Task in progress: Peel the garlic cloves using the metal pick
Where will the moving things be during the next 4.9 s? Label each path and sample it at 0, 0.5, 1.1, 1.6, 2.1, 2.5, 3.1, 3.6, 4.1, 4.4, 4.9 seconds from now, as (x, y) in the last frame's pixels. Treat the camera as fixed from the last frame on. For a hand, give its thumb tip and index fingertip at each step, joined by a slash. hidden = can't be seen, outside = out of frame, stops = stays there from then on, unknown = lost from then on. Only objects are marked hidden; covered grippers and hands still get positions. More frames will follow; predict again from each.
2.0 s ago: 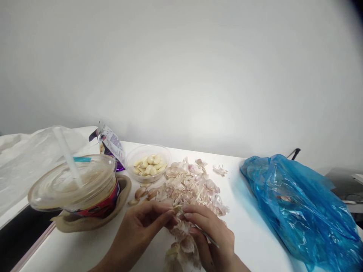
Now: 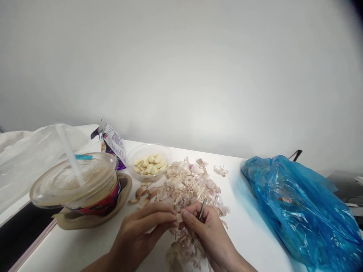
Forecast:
small pale garlic clove: (179, 218) (177, 226) (177, 224) (177, 222) (177, 217) (180, 214) (176, 219) (175, 216) (173, 216) (175, 221) (177, 225)
thin metal pick: (201, 215) (198, 218) (202, 218) (202, 216) (202, 214) (203, 214) (200, 218) (195, 219) (216, 226) (209, 237) (211, 241)
left hand: (172, 224)/(179, 222) (169, 218)/(172, 230) (176, 225)/(179, 230) (176, 222)/(172, 227) (173, 212)/(174, 214) (174, 215)/(182, 209) (178, 213)/(177, 223) (176, 217)/(181, 204) (175, 218)/(179, 205) (178, 223)/(181, 212) (180, 229)/(184, 217)
right hand: (183, 211)/(181, 221) (178, 227)/(178, 228) (177, 230)/(181, 222) (177, 228)/(182, 221) (180, 221)/(183, 217) (180, 216)/(182, 214) (180, 218)/(180, 219) (196, 202)/(183, 216) (213, 225)/(202, 227) (192, 236)/(192, 237) (192, 239)/(191, 242)

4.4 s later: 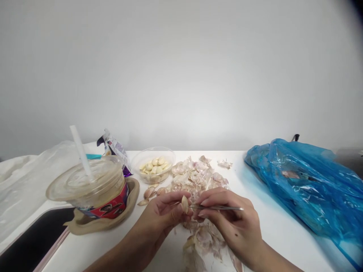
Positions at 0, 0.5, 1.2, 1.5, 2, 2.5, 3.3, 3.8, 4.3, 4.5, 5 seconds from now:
small pale garlic clove: (185, 205) (187, 207) (187, 207) (187, 204) (188, 202) (181, 196) (178, 200) (182, 207) (187, 205) stops
thin metal pick: (218, 208) (221, 210) (218, 215) (219, 215) (215, 216) (214, 220) (215, 206) (216, 210) (219, 212) (218, 212) (216, 213)
left hand: (188, 205)/(190, 197) (191, 209)/(193, 200) (189, 209)/(192, 199) (190, 208)/(192, 199) (187, 202)/(191, 196) (180, 194)/(185, 187) (181, 196)/(178, 196) (187, 207)/(184, 203) (190, 212)/(188, 201) (190, 212)/(189, 204) (191, 212)/(192, 209)
right hand: (202, 211)/(203, 210) (203, 214)/(202, 213) (202, 215)/(200, 220) (204, 215)/(203, 221) (204, 216)/(201, 223) (202, 219)/(199, 229) (203, 209)/(205, 209) (204, 213)/(206, 212) (203, 214)/(202, 212) (203, 214)/(202, 211) (203, 213)/(201, 216)

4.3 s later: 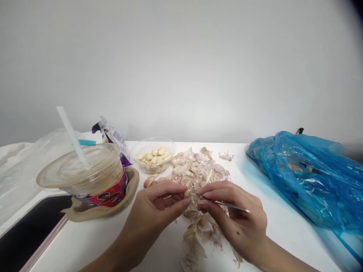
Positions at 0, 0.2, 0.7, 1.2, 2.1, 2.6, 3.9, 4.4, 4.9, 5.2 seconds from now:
thin metal pick: (222, 203) (220, 203) (219, 203) (222, 204) (221, 209) (223, 214) (219, 210) (215, 210) (215, 210) (213, 212)
left hand: (191, 202)/(189, 191) (190, 202)/(190, 195) (191, 202)/(193, 199) (191, 202)/(189, 193) (191, 206)/(189, 194) (193, 205)/(191, 194) (184, 192)/(188, 186) (184, 193)/(188, 189) (186, 197)/(187, 190) (189, 199)/(190, 193)
right hand: (205, 204)/(204, 202) (204, 204)/(204, 202) (205, 204)/(203, 206) (207, 204)/(205, 209) (205, 209)/(202, 210) (203, 212)/(202, 212) (205, 208)/(201, 210) (202, 209)/(199, 211) (201, 209)/(198, 212) (200, 211)/(196, 213)

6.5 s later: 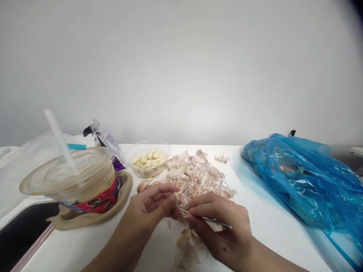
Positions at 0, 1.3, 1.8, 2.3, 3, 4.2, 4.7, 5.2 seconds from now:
small pale garlic clove: (176, 198) (176, 198) (174, 195) (174, 196) (174, 197) (168, 195) (171, 195) (174, 199)
thin metal pick: (206, 218) (208, 218) (210, 212) (211, 213) (216, 214) (217, 218) (210, 220) (213, 218)
left hand: (177, 196)/(178, 191) (181, 201)/(178, 189) (179, 198)/(175, 186) (178, 198)/(175, 188) (178, 199)/(176, 192) (174, 190)/(173, 185) (172, 194)/(172, 188) (177, 196)/(179, 191)
right hand: (191, 221)/(190, 221) (193, 217)/(191, 219) (196, 213)/(195, 214) (198, 213)/(195, 212) (202, 211)/(198, 212) (199, 213)/(197, 215) (196, 220)/(193, 217) (198, 214)/(194, 212)

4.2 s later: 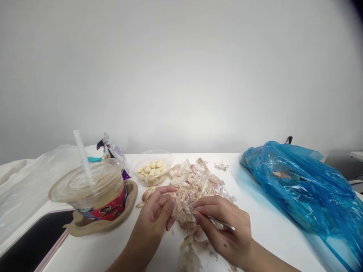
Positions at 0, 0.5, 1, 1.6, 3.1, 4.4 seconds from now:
small pale garlic clove: (172, 201) (175, 201) (178, 205) (181, 206) (190, 214) (190, 209)
thin metal pick: (216, 220) (209, 222) (212, 221) (208, 213) hidden (205, 216)
left hand: (178, 197)/(177, 192) (176, 200)/(176, 195) (181, 202)/(182, 198) (183, 208)/(185, 196) (190, 220)/(189, 228) (189, 214)/(199, 218)
right hand: (200, 217)/(198, 218) (197, 222)/(194, 219) (199, 217)/(195, 215) (196, 212)/(192, 211) (193, 220)/(192, 221) (199, 215)/(191, 217)

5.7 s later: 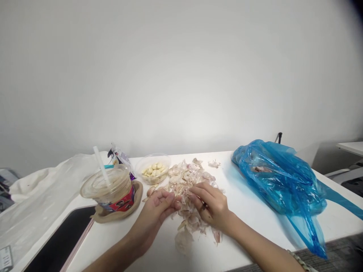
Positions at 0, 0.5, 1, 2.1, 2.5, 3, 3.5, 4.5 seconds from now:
thin metal pick: (203, 203) (203, 185) (195, 193) (192, 208) (189, 208) (188, 207) (188, 207) (194, 207)
left hand: (174, 194)/(176, 199) (176, 196)/(180, 190) (176, 197)/(179, 191) (178, 201)/(178, 194) (177, 202)/(177, 194) (177, 200)/(177, 194) (177, 200)/(177, 193) (175, 198)/(178, 192)
right hand: (195, 197)/(188, 194) (207, 178)/(196, 188) (192, 193)/(188, 196) (189, 211)/(181, 204) (187, 213)/(180, 207) (187, 213)/(180, 207) (188, 214)/(180, 208) (191, 210)/(183, 204)

